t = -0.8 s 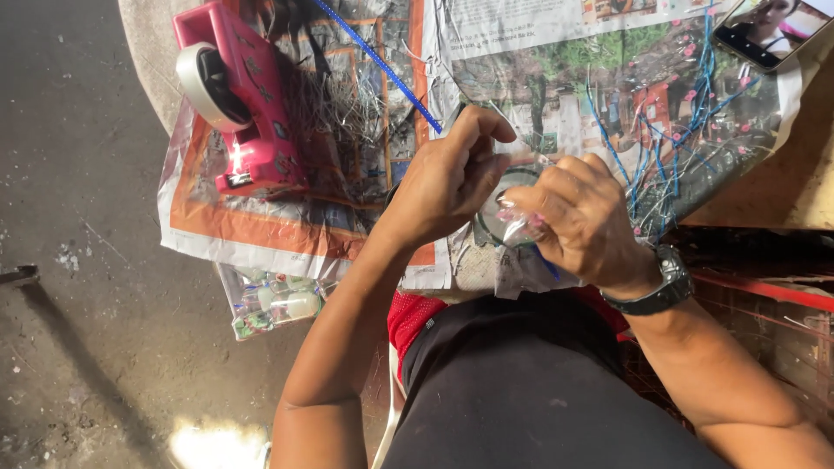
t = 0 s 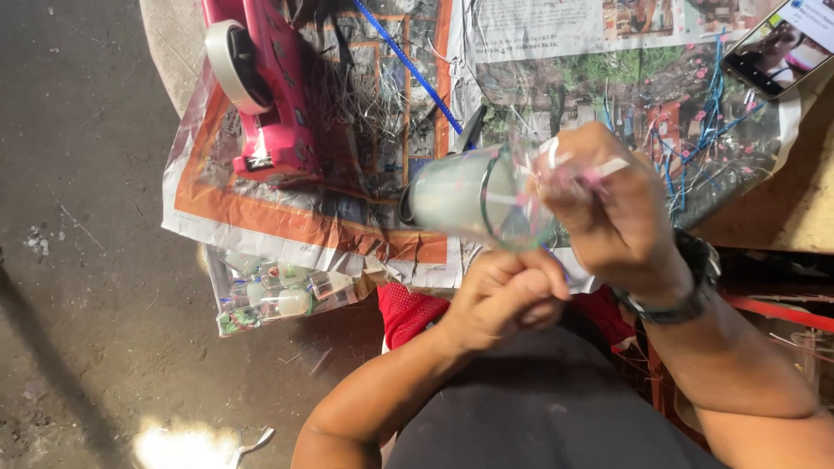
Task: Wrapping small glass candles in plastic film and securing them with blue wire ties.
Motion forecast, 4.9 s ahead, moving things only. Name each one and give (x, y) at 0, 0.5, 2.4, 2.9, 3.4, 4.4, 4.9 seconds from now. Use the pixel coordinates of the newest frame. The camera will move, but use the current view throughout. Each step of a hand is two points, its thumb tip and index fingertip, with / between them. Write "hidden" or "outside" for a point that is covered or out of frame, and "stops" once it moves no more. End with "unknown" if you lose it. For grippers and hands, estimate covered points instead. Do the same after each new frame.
glass candle wrapped in plastic film: (480, 195) (557, 202) (588, 179) stops
left hand: (546, 274)/(563, 289) (539, 244)/(530, 236) (574, 246)/(541, 257) (567, 239)/(537, 258) (569, 245)/(537, 250) (575, 250)/(539, 254) (577, 251)/(538, 255)
right hand: (542, 186)/(550, 192) (600, 216)/(605, 213) unknown

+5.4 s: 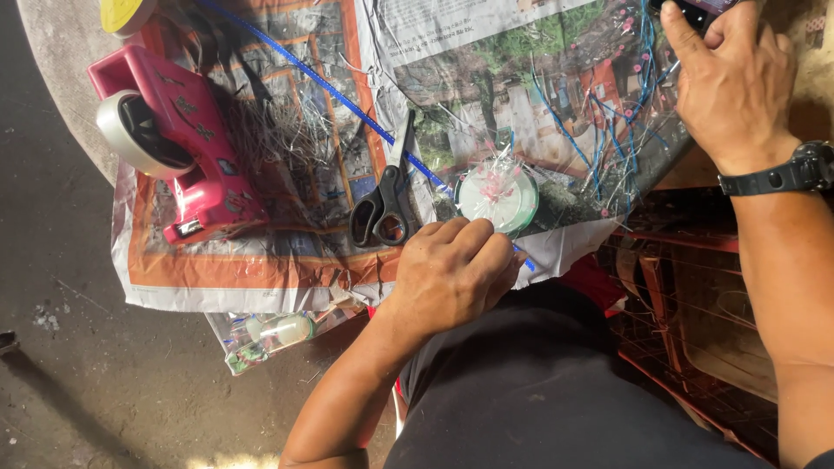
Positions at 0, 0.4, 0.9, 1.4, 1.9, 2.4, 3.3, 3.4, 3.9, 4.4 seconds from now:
left hand: (521, 249)/(485, 262) (522, 248)/(486, 261) (512, 253)/(491, 260) (514, 238)/(484, 255) (508, 236)/(478, 251) (513, 243)/(480, 259) (489, 203)/(492, 199) (487, 203)/(489, 200) (493, 225)/(490, 232) (491, 199)/(487, 200)

